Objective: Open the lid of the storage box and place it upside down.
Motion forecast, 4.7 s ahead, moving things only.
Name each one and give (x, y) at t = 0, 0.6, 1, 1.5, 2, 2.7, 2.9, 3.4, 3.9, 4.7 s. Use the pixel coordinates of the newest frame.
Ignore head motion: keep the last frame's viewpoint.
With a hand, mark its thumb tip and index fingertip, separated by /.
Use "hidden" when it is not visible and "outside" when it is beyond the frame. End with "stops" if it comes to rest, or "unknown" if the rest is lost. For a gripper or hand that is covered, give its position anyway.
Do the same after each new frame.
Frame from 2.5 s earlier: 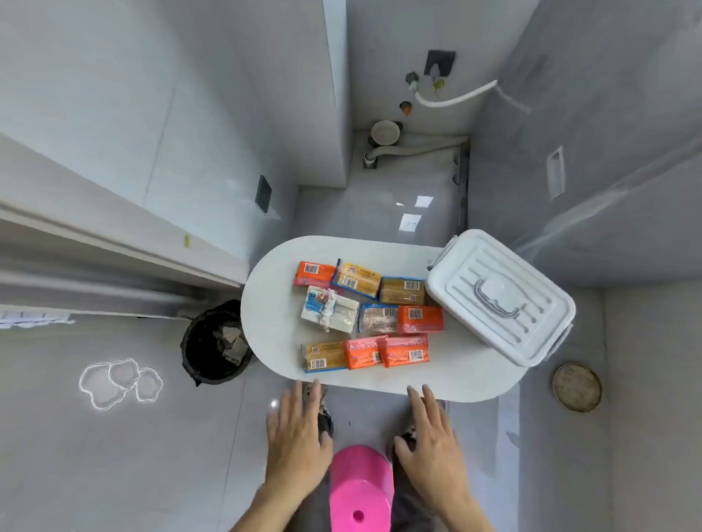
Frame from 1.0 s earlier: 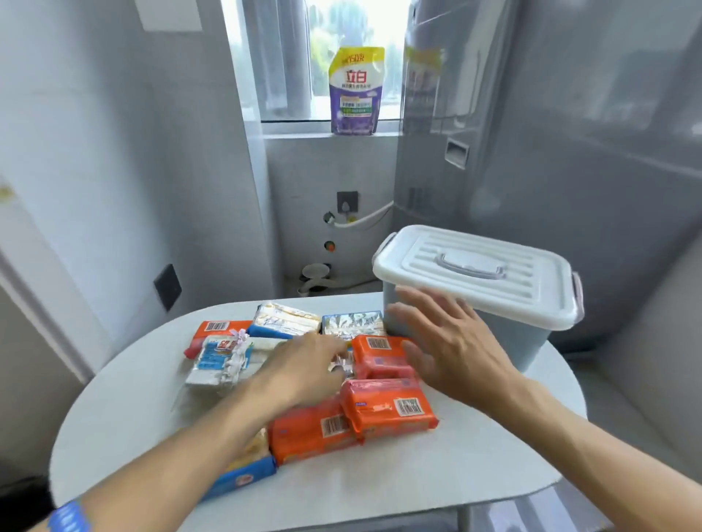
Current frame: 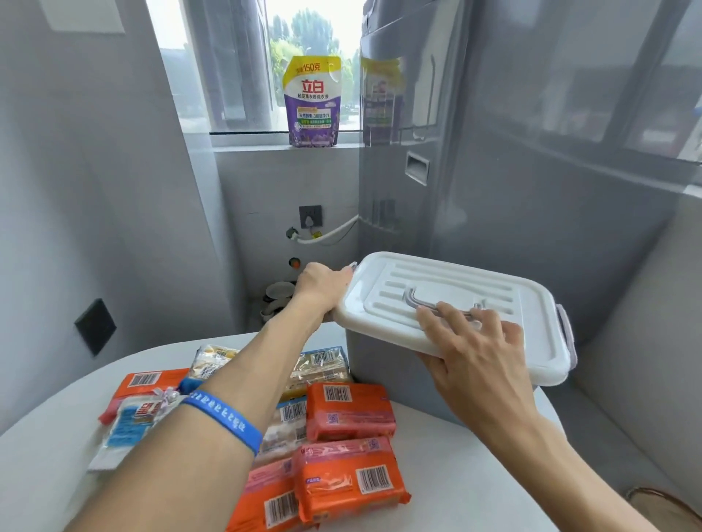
white box lid with handle: (452, 310) (452, 310) (452, 310) (446, 299) (465, 293) (576, 281) (579, 293) (498, 334) (446, 359) (445, 395)
light blue storage box: (422, 367) (422, 367) (422, 367) (422, 367) (439, 364) (408, 295) (377, 259) (312, 216) (337, 233) (432, 290)
left hand: (348, 269)/(345, 291) (432, 311)/(442, 295) (425, 308)/(419, 286) (372, 297)/(355, 278) (405, 317)/(392, 283) (399, 311)/(403, 306) (372, 282)/(374, 278) (300, 250)/(294, 245) (323, 260)/(319, 256) (413, 302)/(411, 298)
right hand: (428, 355)/(431, 316) (550, 311)/(549, 339) (568, 305)/(565, 310) (432, 343)/(452, 323) (444, 324)/(455, 311) (554, 296)/(564, 303) (566, 302)/(575, 309) (471, 353)/(487, 358) (430, 391)/(433, 384) (583, 373)/(559, 376)

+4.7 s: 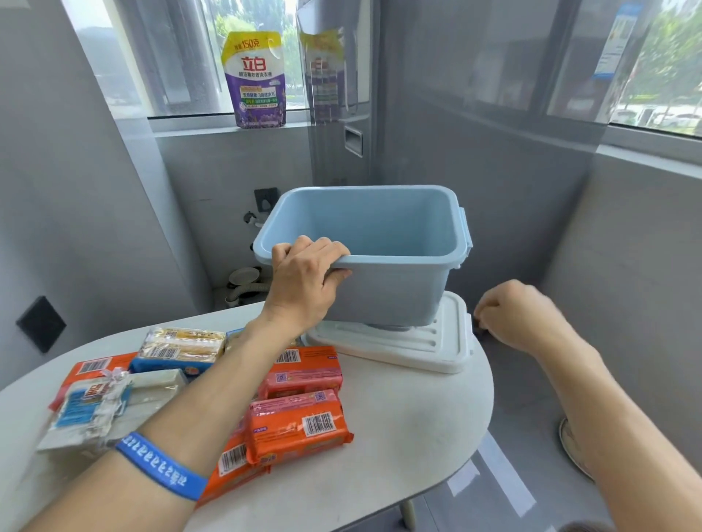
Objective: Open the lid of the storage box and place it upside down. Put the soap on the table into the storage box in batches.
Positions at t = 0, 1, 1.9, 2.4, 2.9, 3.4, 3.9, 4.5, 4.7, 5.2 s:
light blue storage box: (367, 255) (391, 287) stops
orange soap pack: (302, 370) (302, 370) (304, 365) (235, 253) (344, 248) (350, 278) stops
orange soap pack: (298, 426) (298, 426) (284, 429) (355, 248) (410, 250) (428, 272) (420, 266) stops
yellow and blue soap pack: (179, 350) (179, 350) (179, 350) (179, 350) (179, 350) (179, 350) (179, 350) (179, 350) (159, 350) (120, 264)
yellow and blue soap pack: (238, 339) (238, 339) (238, 339) (238, 339) (238, 339) (238, 339) (238, 339) (238, 339) (244, 344) (226, 267)
left hand: (345, 265)/(343, 262) (306, 253)/(311, 248) (302, 374)/(306, 345) (229, 222)/(269, 239) (360, 246)/(351, 227) (350, 272)/(354, 257) (347, 261)/(355, 253) (189, 364)/(206, 328) (189, 371)/(204, 343) (139, 246)/(179, 256)
right hand: (495, 314)/(478, 319) (477, 269)/(481, 250) (293, 464)/(290, 388) (359, 249)/(339, 250) (404, 260)/(410, 244) (433, 271)/(426, 272) (405, 280)/(395, 271) (259, 353)/(240, 334) (271, 356)/(250, 332) (241, 264)/(227, 260)

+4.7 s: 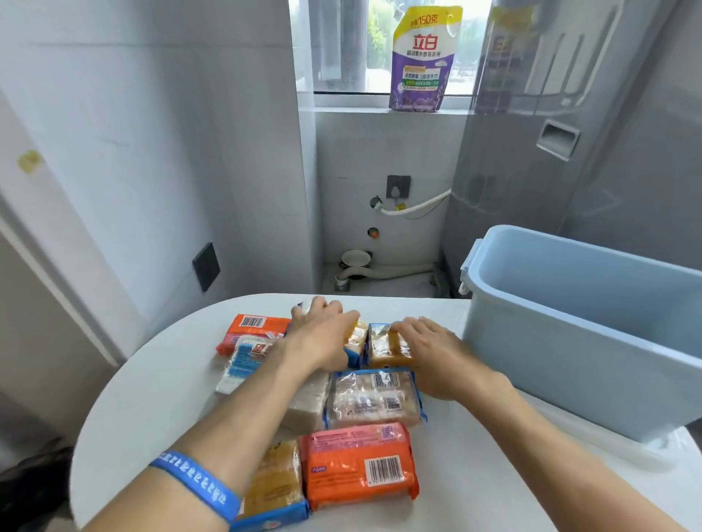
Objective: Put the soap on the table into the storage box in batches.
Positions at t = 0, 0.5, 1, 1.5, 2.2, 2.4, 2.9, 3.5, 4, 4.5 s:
yellow and blue soap pack: (340, 338) (348, 261) (489, 225) (515, 290) (505, 308) (511, 310) (524, 306) (512, 294) stops
yellow and blue soap pack: (393, 344) (432, 274) (626, 241) (577, 318) (567, 330) (566, 329) (567, 330) (579, 326) stops
pale soap pack with blue edges: (374, 398) (374, 398) (374, 398) (374, 398) (374, 398) (374, 398) (374, 398) (374, 398) (380, 385) (379, 337)
orange soap pack: (360, 464) (360, 464) (360, 464) (360, 464) (360, 464) (360, 464) (360, 464) (360, 464) (354, 456) (457, 396)
left hand: (332, 353)/(347, 328) (336, 225)/(360, 241) (532, 203)/(516, 207) (532, 283)/(515, 264) (512, 290)/(514, 278) (520, 302)/(514, 287) (505, 295)/(523, 286) (459, 272)/(477, 262) (359, 408)/(389, 377) (392, 324)/(395, 325)
right hand: (411, 363)/(393, 331) (443, 269)/(417, 258) (619, 216)/(597, 230) (571, 324)/(574, 320) (583, 351)/(580, 334) (583, 349)/(578, 334) (578, 350)/(577, 335) (559, 274)/(548, 265) (373, 506)/(369, 422) (488, 405)/(454, 387)

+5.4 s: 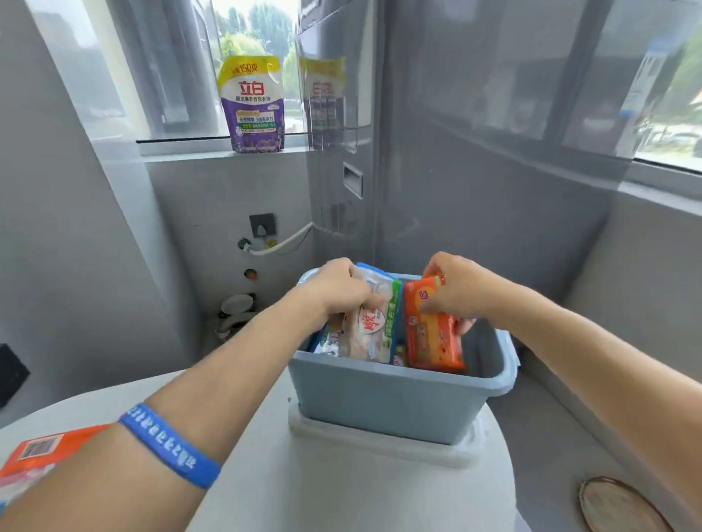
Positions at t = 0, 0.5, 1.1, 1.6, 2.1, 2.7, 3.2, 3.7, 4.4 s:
pale soap pack with blue edges: (372, 316) (379, 344) stops
orange soap pack: (433, 326) (442, 360) (436, 352) (436, 352) (436, 352) (436, 352) (436, 352) (436, 352) hidden
orange soap pack: (53, 451) (53, 451) (53, 451) (53, 451) (76, 448) (55, 452) (41, 376) (341, 301) (337, 332)
yellow and blue soap pack: outside outside outside outside outside (237, 489) (248, 404) (426, 292) (441, 349)
left hand: (378, 307)/(365, 293) (385, 346)/(369, 329) (329, 309)/(335, 290) (62, 494)/(78, 469) (12, 460)/(60, 443) (52, 481)/(17, 465) (33, 370)/(102, 359) (361, 289)/(335, 255) (342, 331)/(304, 347)
right hand: (426, 309)/(424, 287) (453, 338)/(450, 343) (386, 330)/(386, 326) outside outside (194, 509)/(215, 489) (217, 398)/(185, 408) (402, 275)/(429, 247) (441, 336)/(417, 349)

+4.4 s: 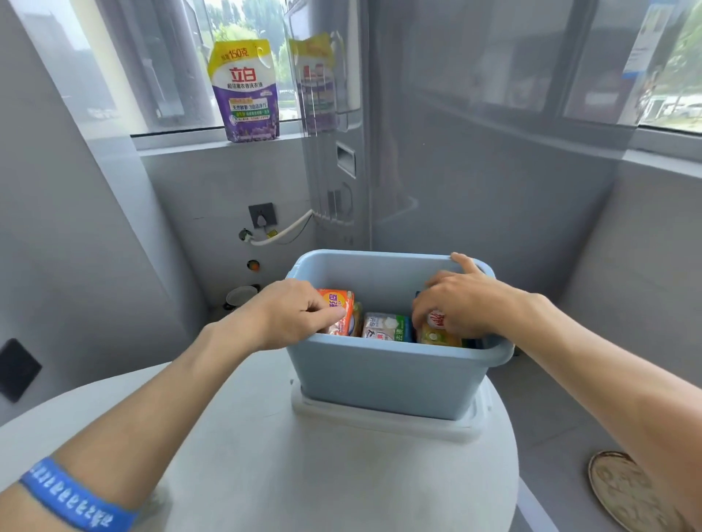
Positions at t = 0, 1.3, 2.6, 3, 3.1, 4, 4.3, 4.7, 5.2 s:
light blue storage box: (395, 338) (395, 338) (395, 338) (395, 338) (395, 338) (395, 338) (395, 338) (382, 347) (347, 340)
orange soap pack: (335, 313) (303, 324) stops
white soap bundle in clear wrap: hidden (87, 506) (152, 448) (156, 301) (255, 282) (377, 318) (122, 425) stops
left hand: (338, 311)/(301, 328) outside/(91, 432) (124, 408)/(145, 404) (143, 276)/(196, 273) (225, 263)/(261, 265) (360, 322)/(349, 329) (289, 329)/(281, 310) (288, 337)/(289, 327) (227, 333)/(229, 322)
right hand: (439, 312)/(416, 327) outside/(96, 432) (191, 379)/(198, 386) (249, 261)/(277, 256) (322, 236)/(326, 248) (403, 300)/(393, 296) (448, 291)/(447, 270) (474, 341)/(495, 312) (438, 333)/(439, 298)

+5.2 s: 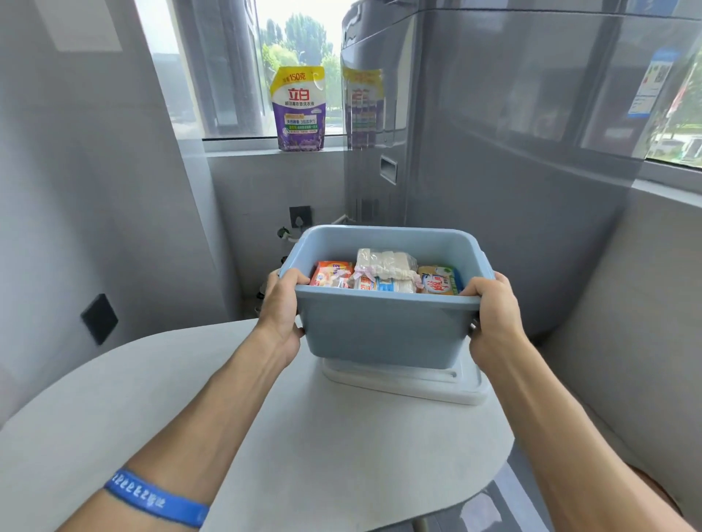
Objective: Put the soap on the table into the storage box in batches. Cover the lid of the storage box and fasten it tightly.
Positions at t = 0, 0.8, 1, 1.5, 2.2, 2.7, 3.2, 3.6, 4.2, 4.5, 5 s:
white box lid with handle: (404, 376) (404, 376) (404, 376) (407, 355) (421, 331) (241, 311) (202, 338) (237, 320) (262, 311) stops
light blue storage box: (387, 298) (237, 357) (228, 356) (228, 354) (233, 361) (219, 383) (234, 380) stops
left hand: (299, 284)/(298, 279) (175, 346)/(158, 319) (292, 371)/(278, 345) (306, 358)/(287, 351) (314, 369)/(297, 360) (121, 303)/(126, 307) (121, 335)/(121, 332) (152, 331)/(151, 326) (186, 327)/(187, 338) (184, 326)/(180, 337) (179, 332)/(179, 311)
right hand: (458, 297)/(460, 274) (319, 318)/(324, 309) (358, 296)/(352, 312) (381, 391)/(393, 354) (394, 341)/(416, 313) (255, 352)/(267, 300) (207, 385)/(212, 337) (331, 303)/(335, 287) (350, 296)/(365, 309) (358, 292)/(373, 305) (355, 302)/(359, 302)

